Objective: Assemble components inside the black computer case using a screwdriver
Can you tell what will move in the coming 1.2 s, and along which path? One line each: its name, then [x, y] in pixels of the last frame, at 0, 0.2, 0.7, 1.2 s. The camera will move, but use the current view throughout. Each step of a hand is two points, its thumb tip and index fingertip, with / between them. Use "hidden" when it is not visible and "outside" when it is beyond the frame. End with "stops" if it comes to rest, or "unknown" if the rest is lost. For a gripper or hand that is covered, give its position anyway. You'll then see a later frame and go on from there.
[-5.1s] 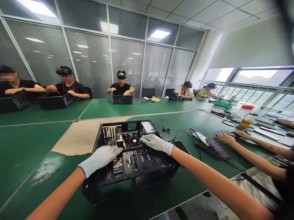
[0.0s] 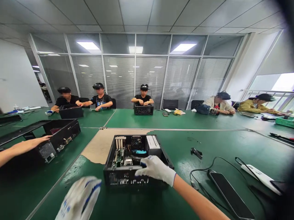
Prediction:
black computer case with blue fan: [137, 162] [136, 167] stops
left hand: [102, 183]/[106, 175] [125, 167]/[126, 167] [131, 174]/[131, 175] [131, 174]/[132, 174]
right hand: [137, 167]/[142, 165] [139, 169]/[138, 172] [139, 175]/[139, 175] [136, 174]/[135, 176]

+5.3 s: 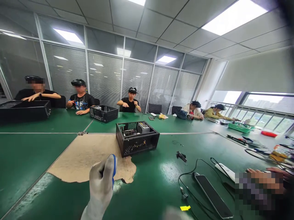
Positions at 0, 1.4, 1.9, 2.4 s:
black computer case with dark power supply: [137, 138] [121, 179] stops
left hand: [114, 156]/[104, 176] [113, 170]/[114, 168] [112, 165]/[112, 161] [109, 166]/[115, 162]
right hand: [146, 191]/[140, 172] [122, 167]/[118, 163] [121, 163]/[120, 159] unknown

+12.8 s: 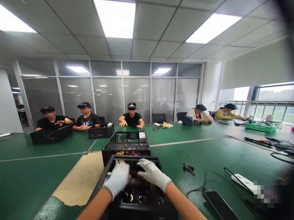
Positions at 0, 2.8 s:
black computer case with drive cage: [130, 191] [124, 205]
left hand: [129, 178]/[128, 173] [123, 201]/[124, 197]
right hand: [140, 173]/[138, 165] [132, 193]/[133, 192]

